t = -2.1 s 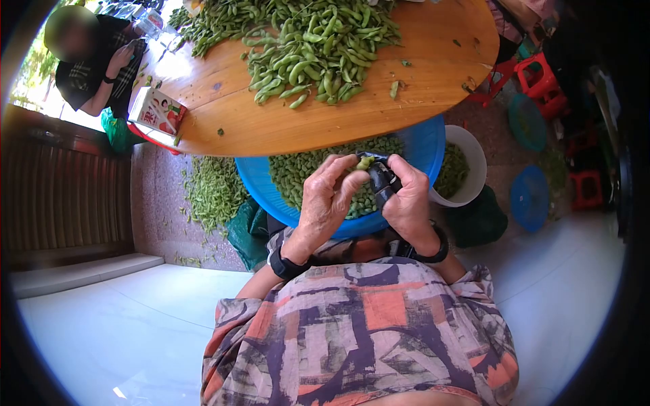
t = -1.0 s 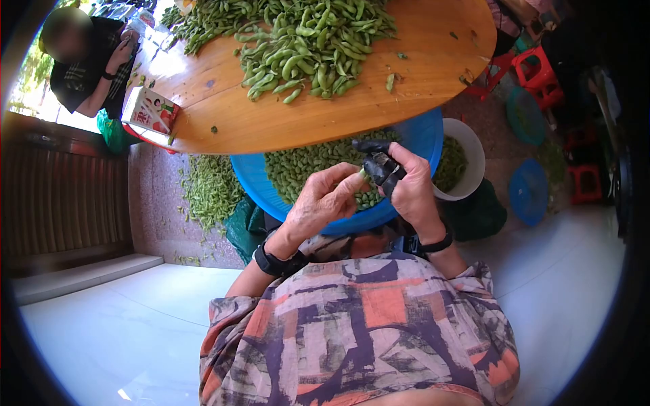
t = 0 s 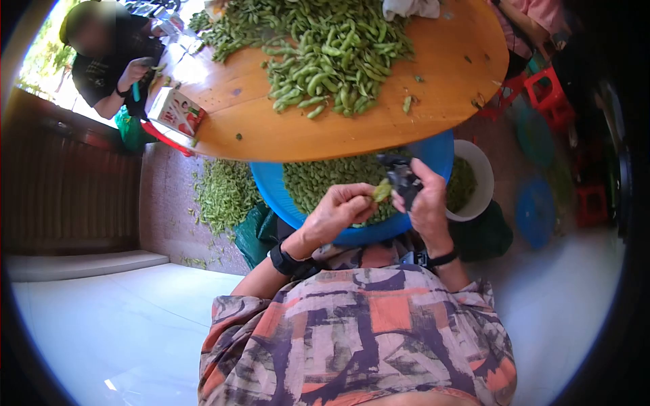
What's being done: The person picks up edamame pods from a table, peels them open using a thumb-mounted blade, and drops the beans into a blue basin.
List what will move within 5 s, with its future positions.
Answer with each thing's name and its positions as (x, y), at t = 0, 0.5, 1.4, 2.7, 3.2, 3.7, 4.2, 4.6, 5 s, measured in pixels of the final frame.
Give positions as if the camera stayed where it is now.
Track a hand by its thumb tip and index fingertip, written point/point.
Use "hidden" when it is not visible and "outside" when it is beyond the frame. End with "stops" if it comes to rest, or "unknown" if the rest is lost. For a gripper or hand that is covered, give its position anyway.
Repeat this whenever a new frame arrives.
green edamame pod: hidden hidden (376, 158) (377, 176) (362, 170) (385, 167) hidden hidden hidden
cluster of joined edamame pods: hidden hidden hidden hidden hidden hidden hidden (320, 95) (379, 131)
left hand: (369, 203)/(381, 201) (274, 93)/(275, 87) (372, 162)/(374, 160) (366, 178)/(372, 180) (364, 175)/(370, 168) (368, 182)/(377, 174) (312, 109)/(310, 102) (312, 101)/(317, 101) (378, 151)/(375, 150)
right hand: (412, 172)/(393, 174) (512, 186)/(515, 166) (395, 180)/(381, 153) (392, 181)/(385, 183) (386, 187)/(382, 170) (416, 169)/(396, 168) (484, 183)/(481, 161) (388, 162)/(381, 157) (400, 153)/(384, 153)

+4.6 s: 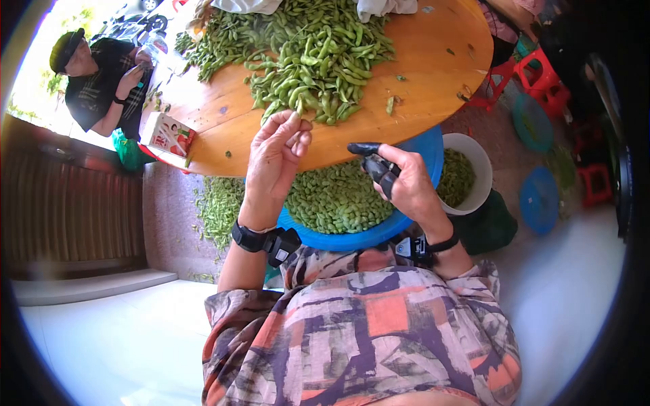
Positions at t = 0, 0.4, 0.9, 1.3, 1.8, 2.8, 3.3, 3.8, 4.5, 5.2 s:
cluster of joined edamame pods: (299, 108) (360, 136) (362, 157) (372, 157) (373, 167) (362, 175) (363, 172) (368, 172) (373, 174) (375, 171)
left hand: (291, 114)/(296, 114) (360, 157)/(358, 156) (354, 174)/(353, 178) (359, 172)/(356, 175) (364, 181)/(362, 170) (353, 183)/(361, 170) (350, 182)/(360, 167) (353, 186)/(358, 172) (360, 189)/(359, 186) (368, 194)/(366, 191)
right hand: (373, 166)/(365, 162) (383, 157)/(368, 158) (392, 166)/(372, 167) (385, 179)/(370, 176) (386, 185)/(371, 185) (373, 202)/(362, 179) (372, 195)/(364, 176) (377, 188)/(371, 187) (401, 197)/(391, 183) (392, 197)/(383, 201)

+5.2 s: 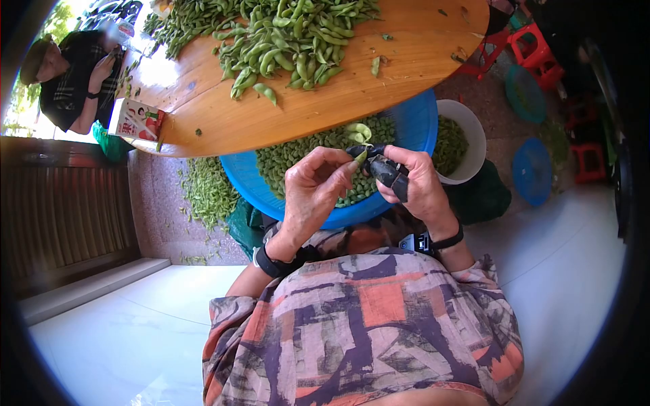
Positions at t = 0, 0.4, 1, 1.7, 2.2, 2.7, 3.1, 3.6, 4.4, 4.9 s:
cluster of joined edamame pods: (361, 140) (361, 144) (360, 148) (356, 152) (354, 147) (363, 140) (353, 144) (363, 141) (360, 160) (357, 158)
left hand: (353, 166)/(351, 163) (353, 166)/(351, 165) (349, 163)/(355, 170) (344, 159)/(346, 177) (350, 159)/(352, 174) (351, 164)/(350, 174) (355, 166)/(353, 176) (349, 165)/(357, 178) (350, 173)/(347, 160) (350, 178)/(345, 163)
right hand: (381, 169)/(372, 174) (378, 170)/(369, 175) (380, 163)/(367, 172) (374, 173)/(369, 174) (374, 178)/(363, 164) (370, 161)/(366, 152) (364, 164)/(358, 157) (365, 159)/(358, 156) (378, 179)/(370, 171) (389, 146)/(387, 129)

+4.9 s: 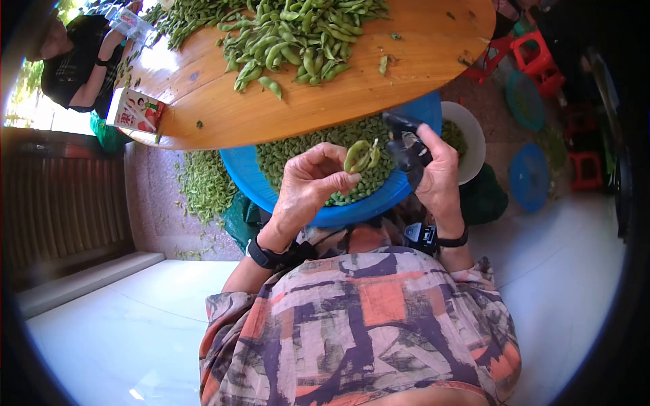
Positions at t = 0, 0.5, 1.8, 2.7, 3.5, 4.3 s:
cluster of joined edamame pods: (362, 156) (360, 163) (359, 171) (348, 147) (334, 150) (343, 157)
left hand: (354, 176)/(349, 160) (361, 179)/(370, 175) (361, 189)/(366, 196) (344, 158)/(351, 177) (343, 158)/(354, 162) (342, 165)/(352, 171)
right hand: (396, 145)/(393, 129) (380, 168)/(372, 146) (389, 168)/(370, 180) (374, 168)/(361, 172) (361, 168)/(354, 151) (365, 159)/(358, 156)

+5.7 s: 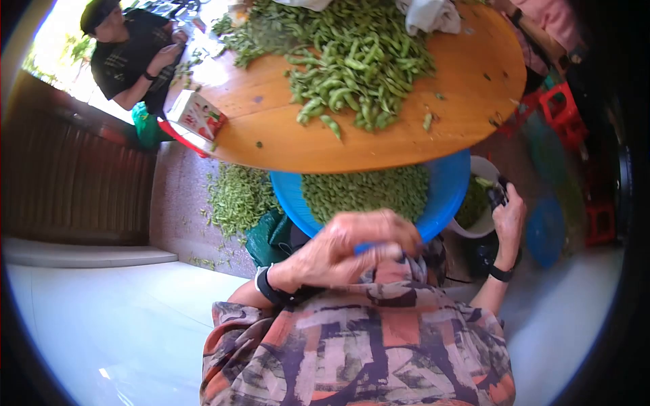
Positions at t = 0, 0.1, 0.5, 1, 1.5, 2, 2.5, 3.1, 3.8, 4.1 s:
green edamame pod: (331, 125) (331, 125) (331, 125) (331, 125) (331, 125) (331, 125) (331, 125) (397, 174) (401, 191) (390, 187)
left hand: (401, 261)/(410, 253) (384, 345)/(425, 333) (373, 344)/(477, 351) (303, 330)/(433, 371) (287, 322)/(408, 377) (272, 330)/(402, 377) (323, 131)/(336, 118) (389, 173)/(393, 183) (394, 192)/(400, 195) (394, 196)/(387, 209)
right hand: (499, 198)/(500, 183) (504, 206)/(503, 191) (491, 217)/(494, 201) (488, 216)/(491, 205) (491, 218)/(492, 203) (492, 219)/(492, 205) (508, 217)/(509, 205) (427, 181)/(410, 187) (430, 188)/(414, 197) (411, 207)/(405, 194)

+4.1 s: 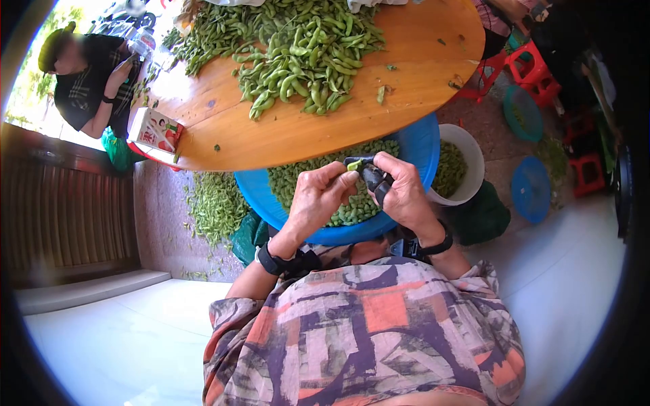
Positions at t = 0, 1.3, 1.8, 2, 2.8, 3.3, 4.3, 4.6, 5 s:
green edamame pod: hidden hidden hidden hidden (362, 148) (357, 167) (356, 161) (355, 159) (453, 130)
left hand: (356, 175)/(352, 189) (323, 101)/(313, 95) (304, 101)/(306, 89) (298, 95)/(301, 82) (350, 158)/(346, 154) (367, 172)/(365, 161) (352, 187)/(354, 174) (353, 166)/(360, 165) (351, 191)/(361, 188)
right hand: (376, 183)/(367, 171) (485, 174)/(483, 151) (443, 155)/(438, 139) (434, 159)/(423, 138) (380, 151)/(367, 157) (377, 185)/(368, 175) (363, 193)/(359, 173) (375, 181)/(370, 163) (467, 159)/(464, 140)

